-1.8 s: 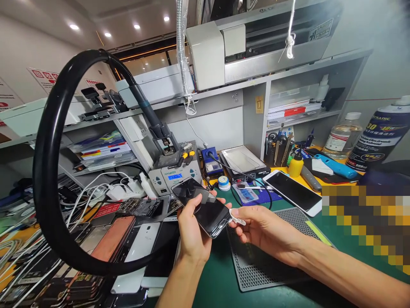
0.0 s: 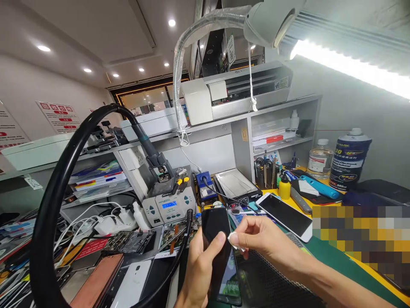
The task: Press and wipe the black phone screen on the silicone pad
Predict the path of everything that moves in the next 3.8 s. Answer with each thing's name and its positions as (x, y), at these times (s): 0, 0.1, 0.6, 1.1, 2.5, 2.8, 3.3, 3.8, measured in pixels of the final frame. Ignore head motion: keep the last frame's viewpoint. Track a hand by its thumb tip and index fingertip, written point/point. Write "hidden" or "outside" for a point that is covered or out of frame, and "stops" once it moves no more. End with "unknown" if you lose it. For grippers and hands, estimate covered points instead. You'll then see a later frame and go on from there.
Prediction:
black smartphone: (220, 252) (223, 252) (228, 254) (239, 273) (218, 227) (208, 245) (212, 248) (216, 252)
small white wiping cloth: (233, 240) (235, 232) (242, 217) (242, 225) (245, 214) (228, 249) (234, 228) (229, 245)
left hand: (227, 231)/(225, 222) (230, 232)/(228, 222) (235, 240)/(234, 226) (252, 263)/(254, 239) (201, 225)/(201, 221) (197, 221)/(195, 220) unknown
right hand: (230, 238)/(237, 243) (233, 230)/(240, 235) (240, 216)/(245, 221) (240, 224)/(248, 230) (241, 215)/(245, 217) (225, 248)/(231, 249) (232, 227)/(238, 235) (226, 246)/(234, 250)

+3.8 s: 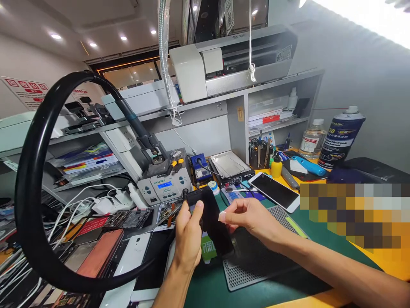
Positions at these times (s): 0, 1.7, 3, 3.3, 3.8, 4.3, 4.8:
black smartphone: (209, 223) hidden (215, 221) (211, 217) (200, 208) (197, 210) (194, 210)
small white wiping cloth: (222, 217) (238, 187) (232, 199) (227, 210) (219, 231) (219, 223) (223, 216)
right hand: (219, 218)/(226, 221) (235, 186)/(240, 193) (229, 200)/(235, 201) (224, 211)/(231, 212) (214, 233)/(222, 232) (214, 226)/(223, 224) (218, 213)/(221, 213)

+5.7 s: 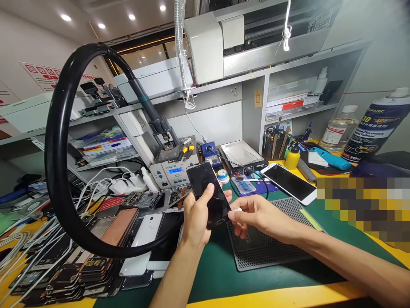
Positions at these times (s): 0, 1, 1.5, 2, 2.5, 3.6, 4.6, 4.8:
black smartphone: (209, 194) (209, 195) (212, 192) (212, 192) (211, 193) (208, 219) stops
small white wiping cloth: (237, 211) (239, 212) (241, 210) (241, 211) (241, 210) (239, 230) stops
left hand: (215, 182)/(213, 181) (215, 181)/(214, 181) (220, 184)/(220, 180) (218, 184)/(221, 186) (214, 181)/(221, 185) (193, 187)/(193, 202) stops
right hand: (228, 219)/(236, 222) (226, 215)/(238, 225) (226, 213)/(236, 221) (226, 213)/(235, 221) (226, 212)/(233, 220) (226, 238)/(245, 248) stops

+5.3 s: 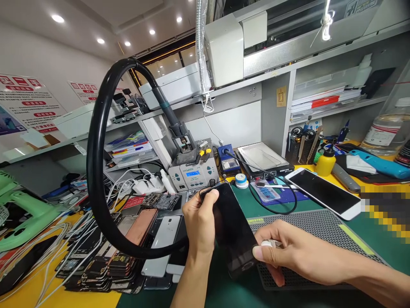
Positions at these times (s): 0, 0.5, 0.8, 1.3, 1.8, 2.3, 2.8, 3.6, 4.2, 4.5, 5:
black smartphone: (230, 228) (234, 208) (231, 208) (226, 210) (230, 212) (231, 214) (228, 212) (229, 209) (236, 210) (242, 215) (243, 216)
small white wiping cloth: (267, 245) (271, 225) (269, 212) (263, 214) (257, 230) (246, 245) (255, 235) (255, 227) hidden hidden hidden
left hand: (214, 189)/(216, 201) (234, 187)/(242, 187) (228, 186)/(240, 188) (217, 186)/(236, 188) (213, 185)/(238, 187) (214, 189)/(236, 195) (209, 188)/(234, 187) (208, 187)/(235, 187) (239, 191)/(245, 190) (245, 196)/(251, 193) (246, 196)/(251, 193)
right hand: (251, 255)/(272, 264) (252, 227)/(272, 243) (258, 215)/(253, 212) (254, 216)/(259, 228) (252, 230)/(254, 234) (244, 246)/(246, 254) (251, 233)/(256, 240) (250, 225)/(264, 229) (251, 221)/(254, 229) (251, 228)/(253, 237) (255, 225)/(279, 241)

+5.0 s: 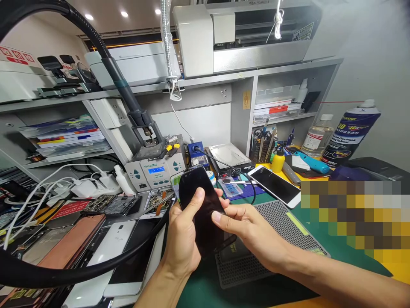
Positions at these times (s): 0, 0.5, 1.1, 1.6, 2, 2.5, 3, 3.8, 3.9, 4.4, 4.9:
black smartphone: (202, 210) (203, 210) (202, 211) (203, 211) (203, 210) (203, 207) (204, 204) (204, 208) (203, 209) (196, 207) (193, 206)
left hand: (207, 189)/(213, 186) (207, 191)/(213, 188) (207, 188)/(211, 185) (206, 189)/(210, 184) (204, 189)/(210, 185) (206, 188)/(214, 185) (206, 185)/(214, 182) (203, 184)/(212, 184) (199, 184)/(208, 183) (188, 184)/(200, 186) (188, 183)/(201, 184)
right hand: (212, 218)/(236, 233) (215, 211)/(243, 227) (210, 228)/(221, 234) (210, 220)/(224, 232) (214, 213)/(226, 231) (210, 230)/(215, 232) (211, 221)/(218, 230) (212, 210)/(218, 231) (216, 199)/(216, 223) (203, 227)/(214, 228) (213, 209)/(215, 228)

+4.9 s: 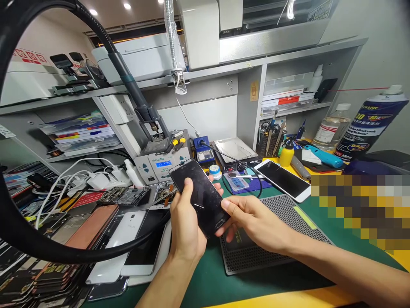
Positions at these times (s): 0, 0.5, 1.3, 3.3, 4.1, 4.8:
black smartphone: (199, 198) (205, 200) (205, 193) (215, 210) (205, 196) (214, 215)
small white wiping cloth: hidden hidden hidden (233, 181) (208, 227) (248, 167)
left hand: (194, 176)/(207, 177) (198, 175)/(208, 176) (201, 174)/(206, 168) (209, 177)/(233, 197) (202, 174)/(210, 187) (212, 179)/(241, 194)
right hand: (219, 201)/(220, 219) (214, 216)/(222, 224) (225, 193)/(222, 214) (233, 181)/(240, 186) (209, 243)/(208, 238) (248, 161)/(245, 162)

